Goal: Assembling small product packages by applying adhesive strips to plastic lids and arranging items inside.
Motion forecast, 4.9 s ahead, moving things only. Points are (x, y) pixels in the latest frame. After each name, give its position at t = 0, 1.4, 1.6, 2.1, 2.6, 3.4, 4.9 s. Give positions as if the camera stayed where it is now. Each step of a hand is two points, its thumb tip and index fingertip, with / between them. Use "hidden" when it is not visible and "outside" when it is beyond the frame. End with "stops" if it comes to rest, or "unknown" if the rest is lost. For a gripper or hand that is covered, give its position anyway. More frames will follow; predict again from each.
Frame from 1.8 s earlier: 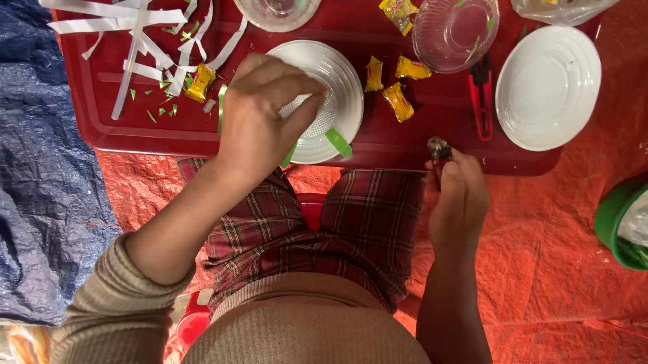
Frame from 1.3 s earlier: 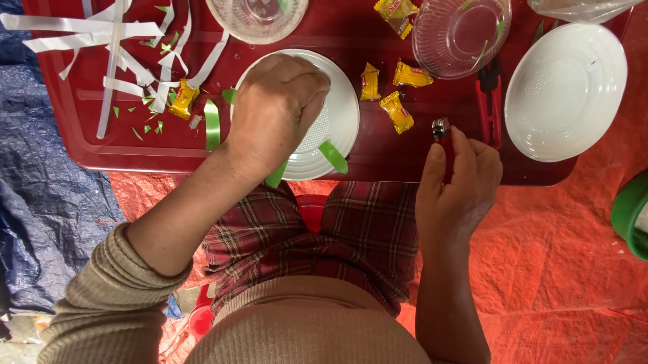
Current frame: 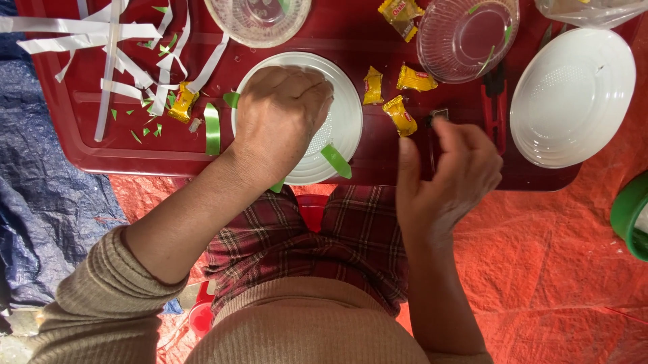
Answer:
red lighter: (438, 136) (424, 157) stops
small glue stick stub: hidden hidden hidden (180, 111) (189, 193) (281, 239) (266, 237)
white plastic bowl with green strips: (309, 121) (299, 128) (299, 126) (288, 132) (263, 142) (321, 117) (306, 109)
pointed green ribbon strip: (212, 129) (212, 129) (212, 129) (212, 129) (212, 129) (212, 129) (236, 154)
left hand: (320, 86)/(324, 86) (305, 81)/(314, 88) (310, 87)/(314, 83) (173, 115)/(162, 116) (188, 200)/(180, 191) (272, 244)/(281, 238) (261, 242)/(261, 238)
right hand: (405, 136)/(438, 120) (346, 108)/(356, 92) (346, 106)/(356, 92) (324, 120)/(328, 104) (262, 97)/(242, 76) (366, 109)/(372, 97) (247, 137)/(249, 139)

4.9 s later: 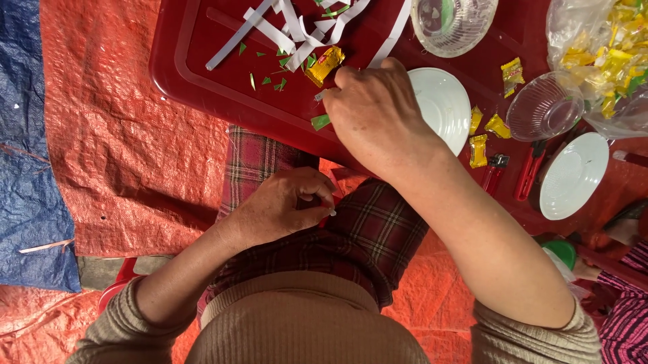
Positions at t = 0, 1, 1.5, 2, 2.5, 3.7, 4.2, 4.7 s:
small glue stick stub: (332, 212) (376, 175) (374, 166) (374, 165) (373, 166) (373, 173) (358, 166) (344, 169)
white plastic bowl with green strips: (430, 114) (418, 131) (414, 128) (415, 128) (414, 129) (414, 135) (423, 128) (423, 128)
pointed green ribbon strip: (323, 120) (474, 129) (460, 116) (471, 113) (465, 115) (454, 122) (515, 123) (515, 123)
left hand: (324, 215)/(327, 211) (365, 182)/(372, 170) (362, 169)/(369, 160) (363, 171)/(369, 161) (362, 171)/(369, 162) (361, 180)/(368, 170) (347, 173)/(351, 163) (337, 176)/(339, 167)
right hand: (346, 110)/(346, 113) (485, 127)/(483, 117) (464, 119)/(469, 118) (458, 118)/(467, 114) (446, 116)/(459, 112) (449, 116)/(452, 114) (445, 138)/(451, 127) (419, 133)/(423, 118)

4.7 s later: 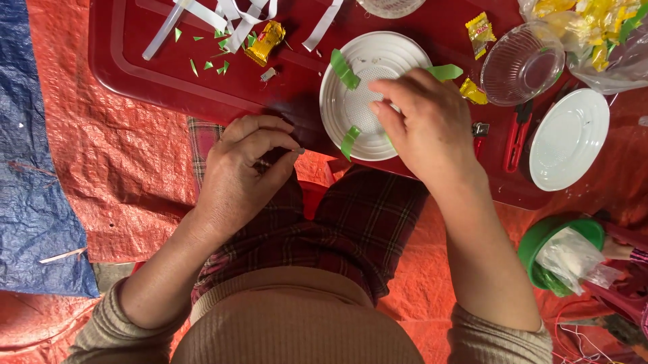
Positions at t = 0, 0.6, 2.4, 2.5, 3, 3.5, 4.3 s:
small glue stick stub: (300, 151) (293, 153) (302, 101) (298, 104) (282, 104) (279, 107) (276, 107)
pointed green ribbon strip: (344, 69) (344, 74) (421, 33) (421, 33) (421, 82) (413, 106) (422, 110)
left hand: (294, 159)/(293, 149) (285, 162)/(285, 151) (291, 111)/(294, 98) (286, 113)/(290, 100) (272, 115)/(275, 103) (271, 117)/(272, 104) (265, 117)/(269, 104)
right hand: (375, 105)/(375, 88) (344, 54)/(341, 52) (466, 12)/(480, 27) (463, 12)/(478, 32) (450, 76)/(452, 67) (427, 112)/(437, 104) (449, 153)/(470, 140)

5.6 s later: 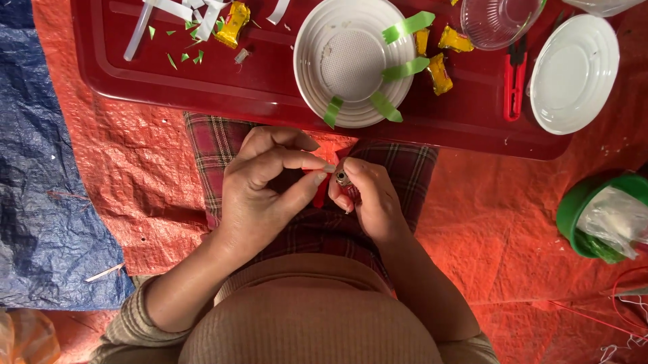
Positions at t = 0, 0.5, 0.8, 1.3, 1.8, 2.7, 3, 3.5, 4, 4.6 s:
red lighter: (346, 183) (350, 186) (350, 184) (377, 185) (468, 132) (485, 99) (474, 99) (477, 85) (478, 100) (478, 100)
small glue stick stub: (329, 169) (336, 176) (336, 178) (320, 146) (323, 109) (329, 46) hidden hidden hidden (337, 49)
white plastic bowl with green strips: (354, 61) (354, 61) (354, 61) (354, 61) (354, 61) (364, 53) stops
left hand: (321, 179)/(321, 164) (328, 188)/(327, 174) (331, 188)/(329, 176) (315, 150)/(312, 143) (320, 52)/(324, 46) (320, 44)/(326, 40) (328, 34)/(331, 33) (330, 31)/(337, 32) (337, 37)/(338, 38) (330, 49)/(336, 42)
right hand: (352, 167)/(339, 192) (359, 174)/(333, 189) (358, 175)/(338, 192) (396, 171)/(360, 183) (494, 128)/(483, 118) (515, 101)/(505, 97) (502, 100)/(497, 94) (482, 96)/(484, 83) (350, 92)/(348, 61) (347, 94)/(349, 65)

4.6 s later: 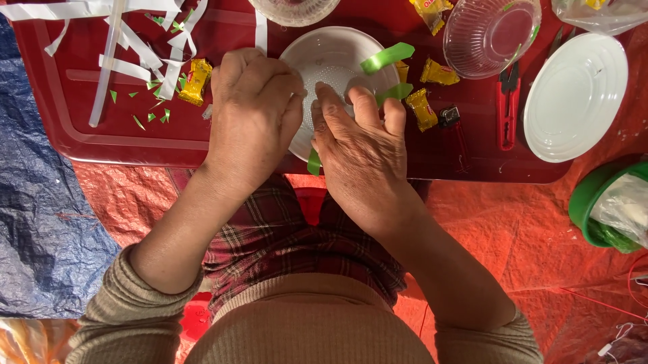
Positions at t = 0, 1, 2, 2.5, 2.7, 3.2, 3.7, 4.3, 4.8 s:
small glue stick stub: (304, 93) (264, 151) (259, 172) (264, 173) (267, 173) (283, 175) (280, 171) stops
white plastic bowl with green strips: (337, 91) (328, 109) (328, 109) (328, 109) (328, 109) (324, 117) (325, 110) (338, 100) (338, 100)
pointed green ribbon strip: (396, 93) (396, 93) (286, 97) (279, 103) (278, 105) (271, 100) (263, 96) (293, 88) (291, 91)
left hand: (297, 92)/(301, 87) (256, 160)/(250, 150) (250, 183)/(245, 172) (253, 184)/(250, 174) (256, 185)/(250, 177) (269, 184)/(266, 176) (268, 182)/(265, 172) (272, 182)/(270, 171) (272, 179)/(271, 171)
right hand: (321, 133)/(319, 104) (409, 97)/(425, 71) (287, 78)/(276, 83) (272, 82)/(278, 98) (270, 87)/(280, 103) (272, 87)/(278, 105) (289, 79)/(282, 94) (340, 107)/(312, 95) (341, 119)/(310, 99)

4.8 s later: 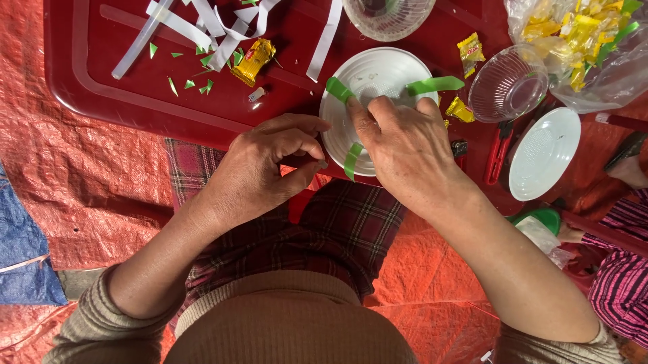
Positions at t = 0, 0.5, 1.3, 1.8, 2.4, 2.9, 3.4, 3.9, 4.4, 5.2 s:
small glue stick stub: (323, 164) (322, 165) (315, 159) (125, 100) (172, 54) (205, 22) (265, 66) stops
white plastic bowl with green strips: (379, 111) (374, 117) (391, 94) stops
pointed green ribbon strip: (340, 91) (339, 92) (360, 68) stops
clear ribbed plastic container with green ribbon: (389, 12) (389, 12) (389, 12) (389, 12) (389, 12) (389, 12) (389, 12) (389, 12) outside outside
left hand: (311, 171)/(317, 163) (311, 172)/(316, 164) (301, 167)/(310, 154) (108, 109)/(105, 101) (86, 71)/(69, 73) (197, 18)/(195, 17) (237, 41)/(239, 28) outside outside outside
right hand: (375, 129)/(353, 103) (359, 101)/(356, 104) (433, 147)/(430, 133) (464, 157)/(463, 141) (458, 191)/(462, 173) (452, 192)/(455, 176) (440, 188)/(447, 171) (382, 214)/(381, 213) (386, 222)/(381, 215) outside

